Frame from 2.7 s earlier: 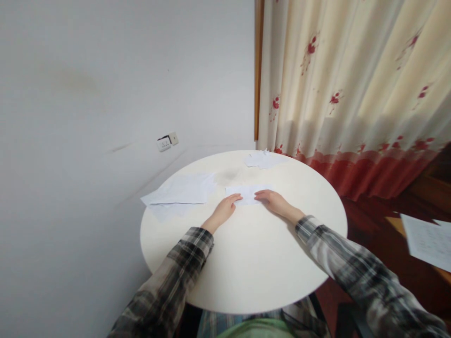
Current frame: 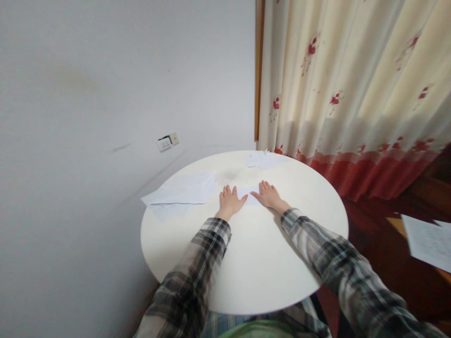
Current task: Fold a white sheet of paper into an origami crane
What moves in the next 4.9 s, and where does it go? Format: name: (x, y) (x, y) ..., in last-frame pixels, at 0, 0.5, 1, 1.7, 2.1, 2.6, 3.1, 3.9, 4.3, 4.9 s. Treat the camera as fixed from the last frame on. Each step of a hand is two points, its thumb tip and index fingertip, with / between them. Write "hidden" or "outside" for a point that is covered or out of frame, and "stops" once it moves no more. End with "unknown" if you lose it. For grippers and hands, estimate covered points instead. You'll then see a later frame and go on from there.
folded white paper: (249, 195) (250, 196) (252, 198) (252, 200) (251, 196) (251, 204) (252, 211) stops
left hand: (247, 195)/(234, 187) (242, 194)/(232, 187) (247, 199)/(244, 191) (249, 200)/(245, 189) (238, 187)/(224, 179) (246, 193)/(246, 191) (242, 188)/(241, 187) (241, 188)/(241, 188) (241, 188)/(241, 187) (247, 191)/(246, 190)
right hand: (253, 192)/(260, 183) (257, 191)/(264, 184) (258, 193)/(261, 190) (254, 195)/(257, 192) (262, 187)/(260, 188) (255, 190)/(254, 190) stops

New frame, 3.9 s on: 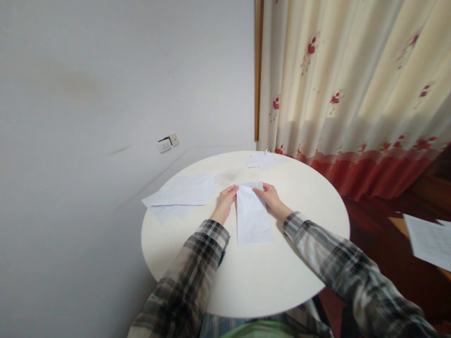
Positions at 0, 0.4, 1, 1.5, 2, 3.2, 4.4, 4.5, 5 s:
folded white paper: (252, 211) (253, 211) (252, 211) (252, 211) (250, 211) (253, 195) (249, 197) (248, 198) (247, 205)
left hand: (240, 187)/(241, 187) (240, 187)/(240, 186) (246, 191)/(245, 189) (245, 190)/(245, 190) (245, 190)/(245, 190) (249, 193)/(247, 193) (246, 192)/(245, 192) (244, 190)/(244, 190) (234, 185)/(233, 183)
right hand: (253, 190)/(252, 188) (253, 191)/(253, 188) (253, 190)/(252, 188) (256, 186)/(257, 185) (259, 182)/(259, 185) (254, 190)/(256, 183) (251, 196)/(252, 192) (250, 197)/(250, 193) (249, 204)/(248, 199)

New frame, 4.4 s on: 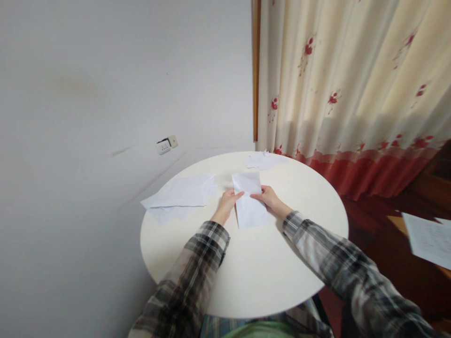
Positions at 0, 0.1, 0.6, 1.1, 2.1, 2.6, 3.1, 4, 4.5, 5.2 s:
folded white paper: (249, 198) (248, 199) (247, 206) (247, 199) (253, 190) (259, 184) (259, 184) (264, 179) (264, 180) (260, 183)
left hand: (246, 193)/(244, 193) (244, 191)/(243, 191) (233, 186)/(232, 184) (219, 185)/(230, 183) (237, 188)/(239, 182) (249, 199)/(252, 196) stops
right hand: (251, 196)/(251, 192) (250, 198)/(250, 193) (248, 205)/(247, 200) (250, 199)/(251, 195) (257, 190)/(258, 185) unknown

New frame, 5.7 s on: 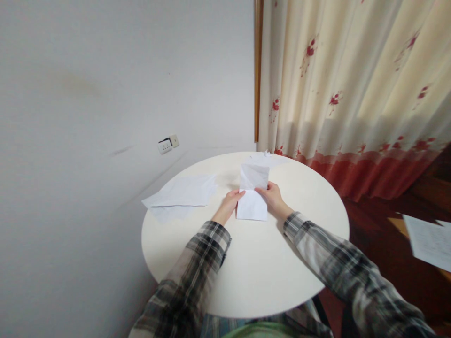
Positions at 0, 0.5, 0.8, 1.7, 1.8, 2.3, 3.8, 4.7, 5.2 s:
folded white paper: (253, 191) (250, 189) (250, 190) (252, 190) (251, 191) (248, 195) stops
left hand: (247, 193)/(248, 192) (243, 192)/(244, 191) (242, 193)/(244, 190) (234, 190)/(237, 191) (235, 188)/(236, 187) (243, 187)/(241, 185) (243, 188)/(241, 186) (237, 186)/(238, 184) (238, 186)/(237, 184)

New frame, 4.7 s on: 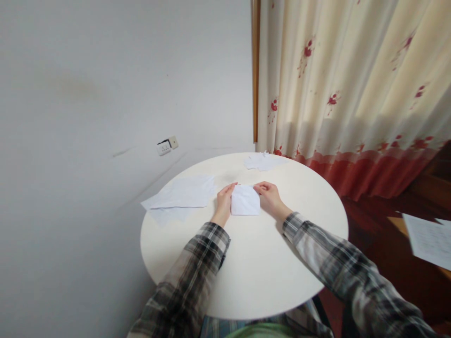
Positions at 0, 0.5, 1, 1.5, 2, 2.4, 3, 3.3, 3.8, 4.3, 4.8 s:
right hand: (254, 188)/(255, 188) (256, 186)/(258, 187) (256, 186)/(257, 187) (256, 187)/(257, 187) (256, 187)/(257, 187) (256, 187)/(257, 187) (256, 187)/(257, 187) (256, 187)/(257, 187) (255, 187)/(256, 188) (249, 199)/(250, 189) (258, 185)/(260, 187)

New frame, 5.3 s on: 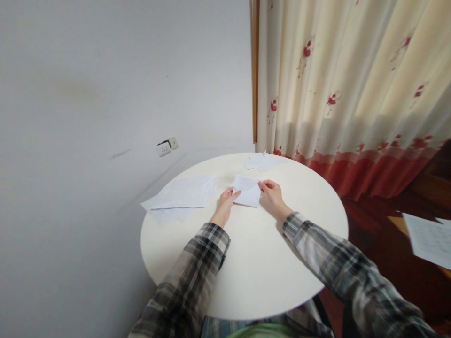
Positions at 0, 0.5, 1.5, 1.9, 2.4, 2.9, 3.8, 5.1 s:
folded white paper: (247, 191) (247, 193) (248, 200) (248, 200) (248, 200) (248, 200) (250, 201) (240, 198)
left hand: (242, 192)/(240, 188) (243, 193)/(241, 189) (253, 205)/(248, 194) (257, 211)/(249, 195) (252, 209)/(251, 195) (254, 210)/(256, 201) (248, 202)/(254, 199) unknown
right hand: (260, 183)/(261, 188) (261, 184)/(260, 183) (261, 194)/(259, 195) (262, 194)/(260, 195) (261, 194)/(259, 193) (260, 193)/(258, 192) (258, 188)/(258, 191) (251, 200)/(252, 192)

